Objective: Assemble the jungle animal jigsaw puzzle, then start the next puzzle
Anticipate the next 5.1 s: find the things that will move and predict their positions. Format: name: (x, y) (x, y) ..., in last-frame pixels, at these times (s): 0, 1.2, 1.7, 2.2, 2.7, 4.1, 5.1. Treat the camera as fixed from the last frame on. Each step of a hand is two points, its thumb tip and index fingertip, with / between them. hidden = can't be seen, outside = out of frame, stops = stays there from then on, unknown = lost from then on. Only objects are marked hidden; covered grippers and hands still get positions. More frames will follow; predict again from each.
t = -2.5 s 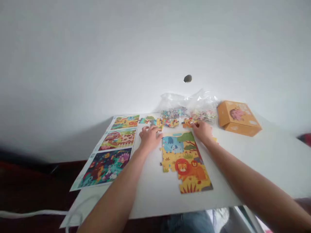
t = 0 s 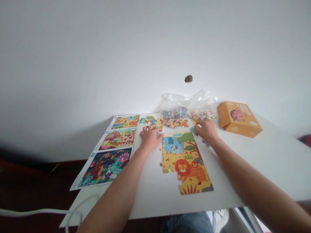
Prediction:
left hand: (163, 134)/(162, 131) (162, 133)/(161, 129) (163, 134)/(163, 130) (166, 137)/(169, 132) (166, 137)/(170, 132) (166, 136)/(166, 132) (168, 136)/(173, 129)
right hand: (197, 126)/(197, 124) (179, 132)/(179, 127) (183, 130)/(184, 129) (179, 136)/(176, 130) (189, 127)/(185, 124) (180, 132)/(176, 124) (179, 132)/(177, 128)

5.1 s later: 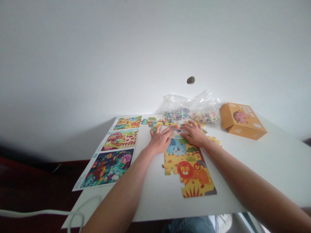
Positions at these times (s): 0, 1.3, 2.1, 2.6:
left hand: (170, 137)/(175, 130) (161, 133)/(159, 128) (159, 132)/(161, 129) (169, 137)/(171, 133)
right hand: (181, 134)/(179, 130) (178, 140)/(176, 134) (180, 137)/(180, 129) (186, 132)/(185, 123)

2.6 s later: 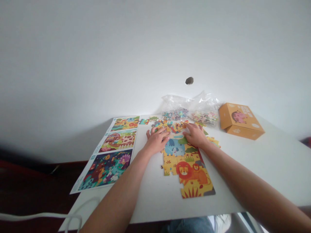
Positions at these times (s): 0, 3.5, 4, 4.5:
yellow and green puzzle piece: hidden (205, 124) (204, 124) (199, 124)
right hand: (185, 132)/(184, 124) (207, 125)/(201, 123) (208, 125)/(201, 123) (202, 128)/(198, 125)

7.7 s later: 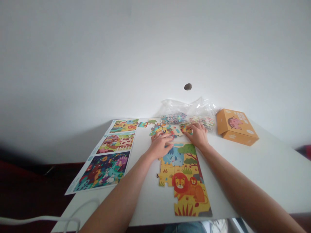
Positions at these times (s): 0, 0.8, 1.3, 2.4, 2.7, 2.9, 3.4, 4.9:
green foliage puzzle piece: hidden hidden hidden (155, 134) (155, 134) (155, 134) (157, 133) (145, 128)
left hand: (172, 145)/(174, 140) (170, 142)/(173, 141) (164, 141)/(167, 136) (157, 137)/(153, 131) (157, 136)/(153, 131) (154, 137)/(154, 132) (156, 138)/(157, 137) (145, 131)/(141, 123)
right hand: (186, 132)/(188, 129) (180, 134)/(178, 134) (182, 137)/(180, 134) (175, 146)/(172, 138) (177, 141)/(174, 134) stops

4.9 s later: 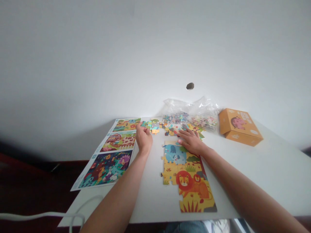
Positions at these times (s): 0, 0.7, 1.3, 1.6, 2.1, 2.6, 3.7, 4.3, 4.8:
green foliage puzzle piece: (147, 127) (167, 135) (166, 137) hidden hidden hidden hidden hidden hidden
green, yellow and blue puzzle piece: hidden hidden (180, 131) (182, 129) (178, 129) (175, 132) (174, 137) stops
left hand: (147, 130)/(143, 123) (163, 129)/(160, 125) (170, 143)/(166, 134) (159, 129)/(160, 131) (170, 137)/(165, 121) (173, 139)/(171, 129) (172, 135)/(168, 137) (171, 135)/(171, 133) (170, 134)/(169, 132)
right hand: (179, 141)/(176, 135) (177, 139)/(176, 129) (186, 131)/(185, 132) (187, 129)/(186, 130) (182, 132)/(184, 129) (180, 134)/(180, 130) (179, 136)/(179, 131) (180, 139)/(177, 133) (177, 147)/(176, 131)

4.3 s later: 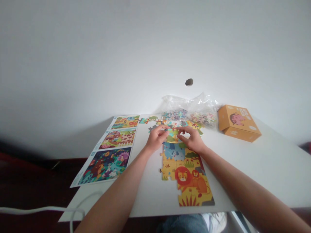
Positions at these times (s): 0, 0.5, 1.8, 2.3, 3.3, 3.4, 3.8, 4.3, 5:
green, yellow and blue puzzle piece: (173, 134) (172, 134) (154, 133) (156, 131) hidden hidden hidden hidden hidden
left hand: (170, 132)/(170, 130) (169, 131)/(168, 129) (152, 134)/(154, 133) (157, 133)/(158, 132) (161, 134)/(164, 131) stops
right hand: (179, 136)/(176, 130) (176, 143)/(174, 127) (176, 141)/(177, 132) (177, 139)/(177, 133) (175, 143)/(174, 134) (175, 143)/(174, 134) (175, 144)/(173, 135) (178, 136)/(182, 129) (181, 133)/(182, 127)

